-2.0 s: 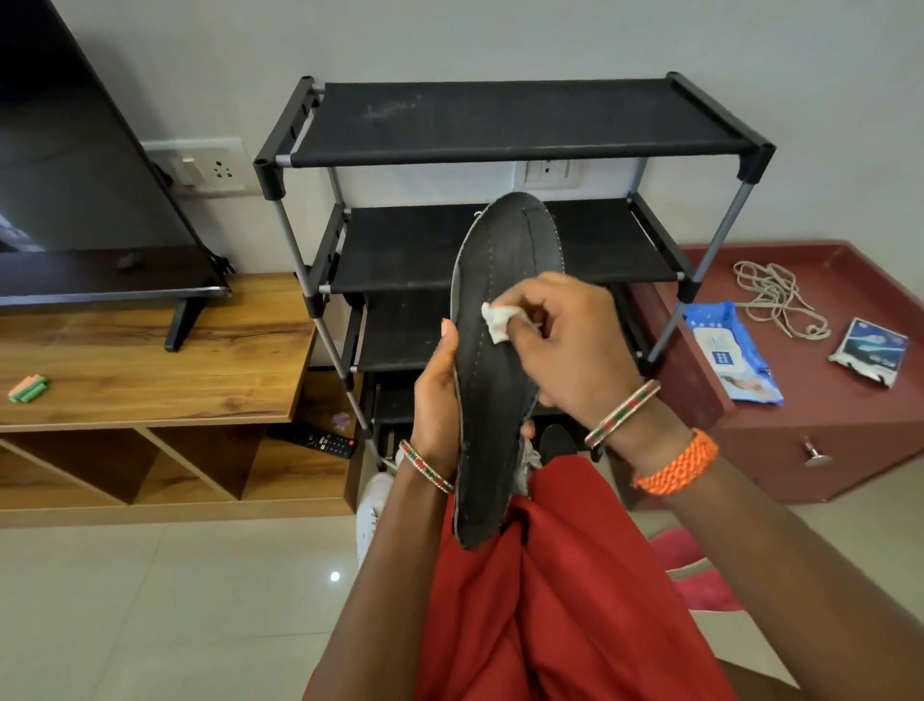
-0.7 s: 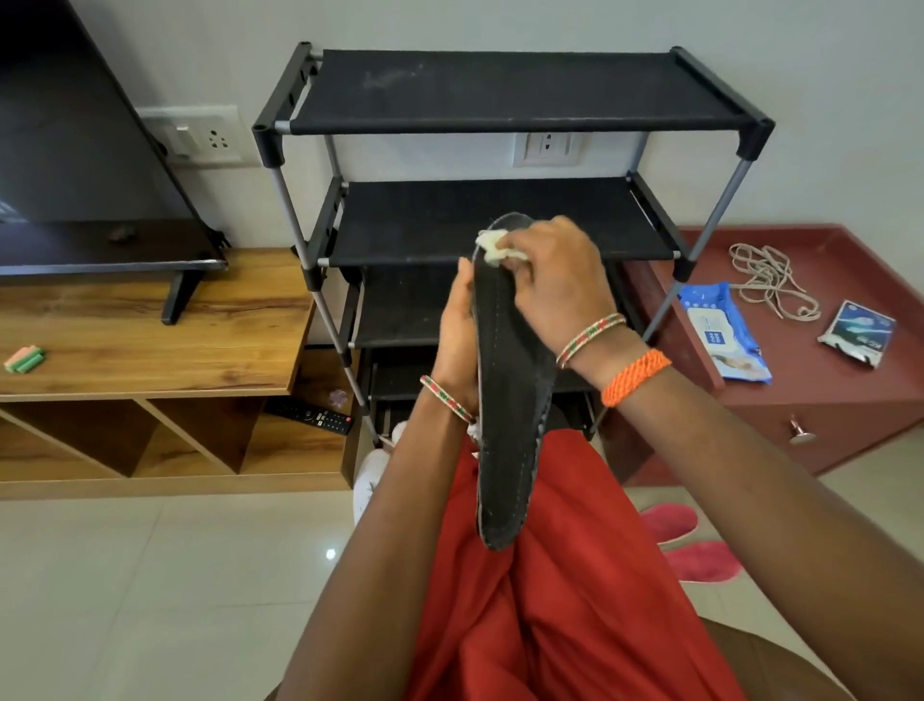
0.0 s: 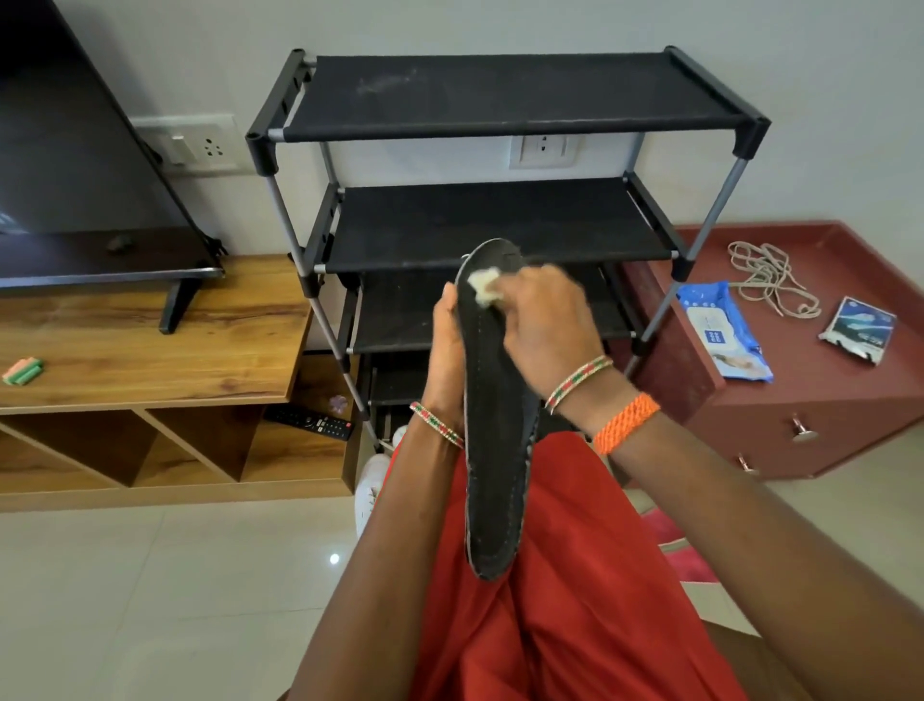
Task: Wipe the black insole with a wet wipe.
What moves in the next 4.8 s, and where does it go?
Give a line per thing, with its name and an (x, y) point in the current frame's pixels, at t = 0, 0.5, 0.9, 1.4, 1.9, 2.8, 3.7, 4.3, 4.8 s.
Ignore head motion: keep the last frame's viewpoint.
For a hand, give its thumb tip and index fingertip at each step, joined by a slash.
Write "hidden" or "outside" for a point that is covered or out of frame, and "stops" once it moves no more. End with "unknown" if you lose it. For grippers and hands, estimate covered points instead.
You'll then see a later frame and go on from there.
black insole: (497, 405) (472, 403) (476, 406) (474, 413) (478, 414) (474, 426) (475, 409) (483, 414) (498, 442)
folded white wet wipe: (485, 285) (477, 282) (450, 288) (462, 277) (472, 273) (496, 302) (501, 339) (522, 302) (491, 337)
left hand: (458, 284)/(520, 298) (426, 283)/(509, 285) (426, 280)/(502, 285) (425, 291)/(520, 298) (433, 290)/(531, 298) (423, 305)/(503, 313) (434, 278)/(520, 298) (442, 285)/(537, 301) (452, 308)/(541, 327)
right hand: (519, 304)/(498, 293) (516, 303)/(497, 300) (474, 311)/(451, 300) (485, 290)/(464, 283) (496, 282)/(475, 278) (526, 308)/(497, 300) (533, 346)/(509, 357) (549, 298)/(524, 313) (523, 347)/(500, 349)

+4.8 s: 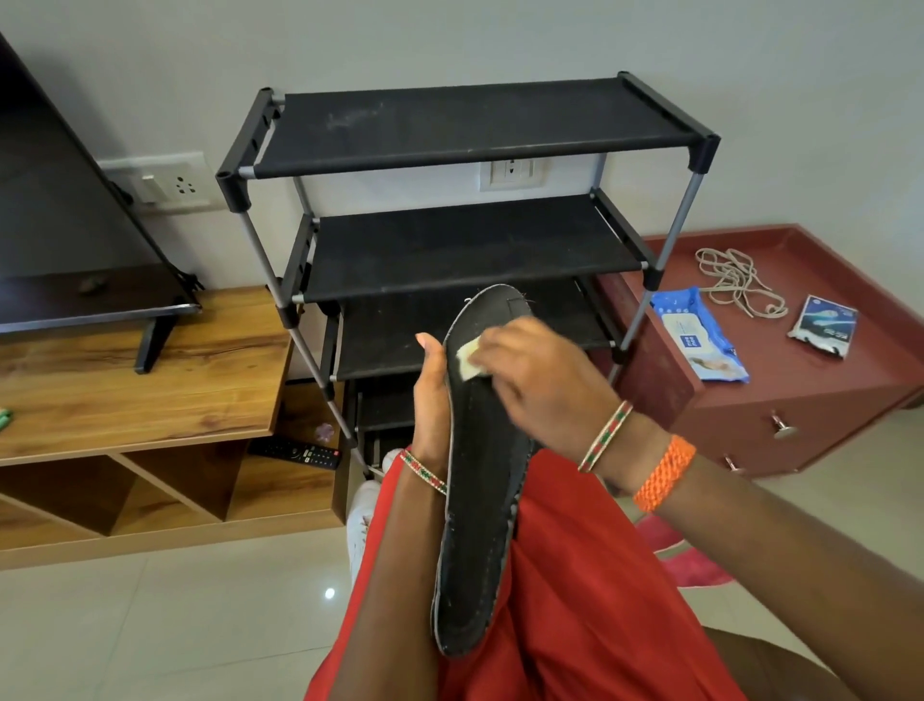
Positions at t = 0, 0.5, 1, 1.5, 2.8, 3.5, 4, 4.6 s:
black insole: (484, 463) (462, 469) (435, 466) (427, 468) (496, 419) (502, 447) (475, 370) (457, 301)
folded white wet wipe: (471, 358) (433, 357) (456, 379) (437, 402) (475, 337) (490, 360) (497, 300) (481, 268)
left hand: (430, 332)/(518, 346) (408, 344)/(481, 355) (368, 355)/(426, 352) (352, 350)/(421, 353) (464, 355)/(474, 339) (489, 372)/(499, 357) (453, 314)/(474, 304) (438, 343)/(441, 329)
right hand: (502, 366)/(480, 369) (453, 418)/(437, 393) (459, 444)/(454, 421) (459, 419)/(446, 433) (498, 348)/(486, 349) (514, 363)/(500, 368) (511, 303)/(501, 296) (489, 274)/(482, 271)

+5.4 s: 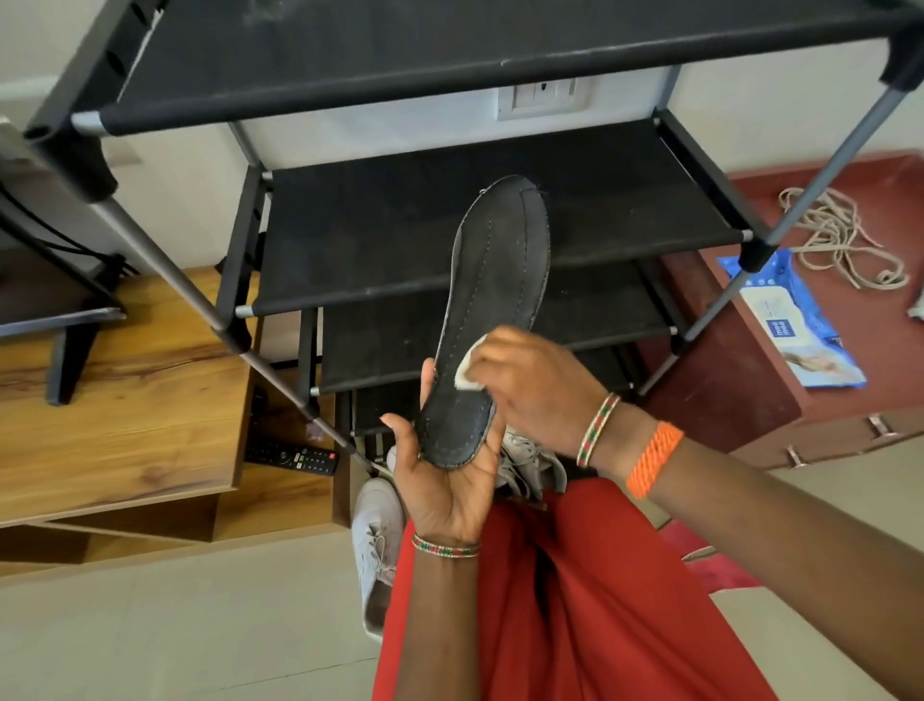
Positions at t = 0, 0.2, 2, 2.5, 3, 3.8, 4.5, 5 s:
black insole: (487, 315) (480, 321) hidden hidden (478, 313) (477, 325) (456, 454) (451, 442)
folded white wet wipe: (471, 367) (501, 325) (434, 393) (437, 382) (452, 369) (468, 465) (491, 476) (472, 461)
right hand: (498, 387)/(480, 392) (532, 335)/(505, 329) (459, 404)/(434, 393) (456, 391)/(431, 380) (469, 372)/(455, 372) (477, 470)/(463, 475) (503, 471)/(490, 486) (484, 463)/(470, 465)

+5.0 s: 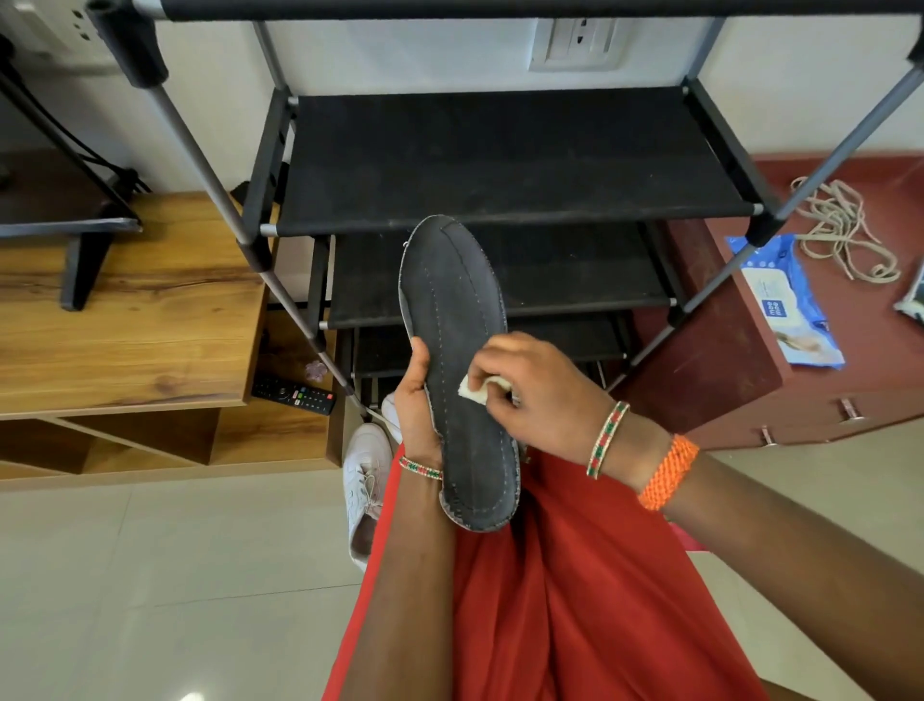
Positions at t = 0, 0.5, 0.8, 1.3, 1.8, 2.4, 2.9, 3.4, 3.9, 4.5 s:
black insole: (462, 369) (478, 380) (489, 388) (508, 402) (510, 394) (495, 393) (492, 391) (501, 396) (497, 366) (655, 383)
folded white wet wipe: (479, 387) (468, 352) (465, 343) (490, 243) (526, 234) (465, 293) (482, 283) (509, 262) (590, 346) (721, 399)
right hand: (490, 391)/(477, 391) (482, 353)/(463, 348) (473, 347)/(459, 342) (502, 246)/(486, 222) (547, 233)/(518, 221) (496, 295)/(463, 284) (506, 282)/(475, 271) (538, 259)/(500, 251) (567, 265)/(551, 314) (681, 376)/(716, 406)

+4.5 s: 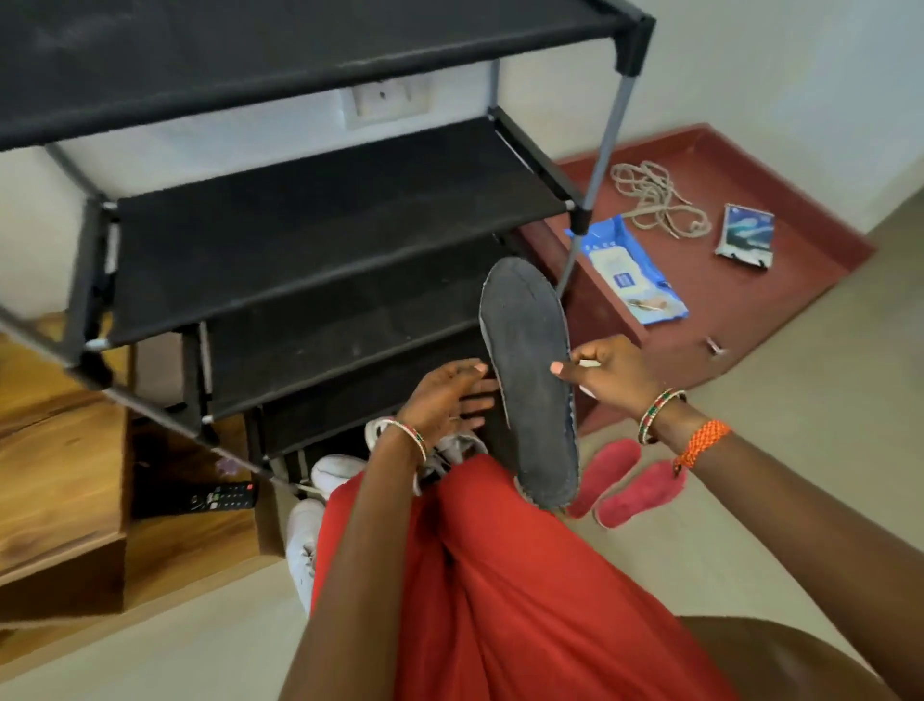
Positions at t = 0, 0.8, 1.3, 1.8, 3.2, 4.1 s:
black insole: (534, 379) (539, 430) (532, 429) (532, 420) hidden hidden
black insole with worn patch: (491, 420) (491, 420) (491, 420) (501, 422) (337, 322) (308, 351)
folded white wet wipe: (588, 376) hidden hidden hidden (417, 361) (362, 356)
left hand: (484, 368)/(491, 367) (496, 454)/(497, 445) (471, 436)/(475, 416) (467, 426)/(473, 412) (390, 418)/(367, 371) (315, 426)/(366, 387)
right hand: (552, 366)/(584, 384) (559, 435)/(563, 439) (515, 440)/(522, 441) (516, 434)/(515, 436) (382, 323)/(381, 326) (373, 367)/(351, 344)

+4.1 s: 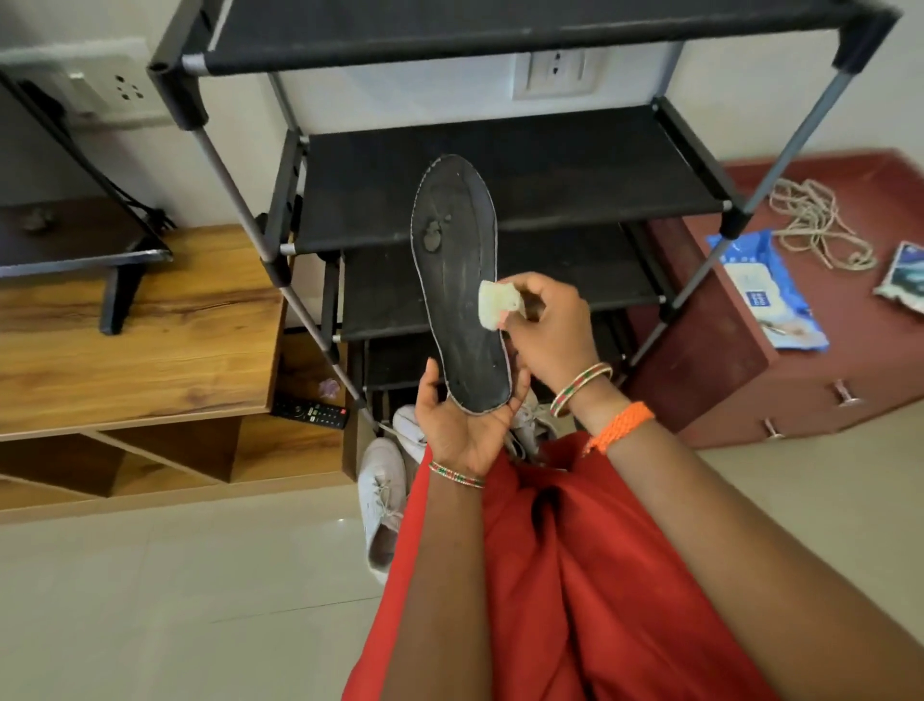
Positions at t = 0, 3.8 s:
folded white wet wipe: (500, 304) (449, 330)
right hand: (507, 316)/(493, 290) (464, 358)/(452, 350)

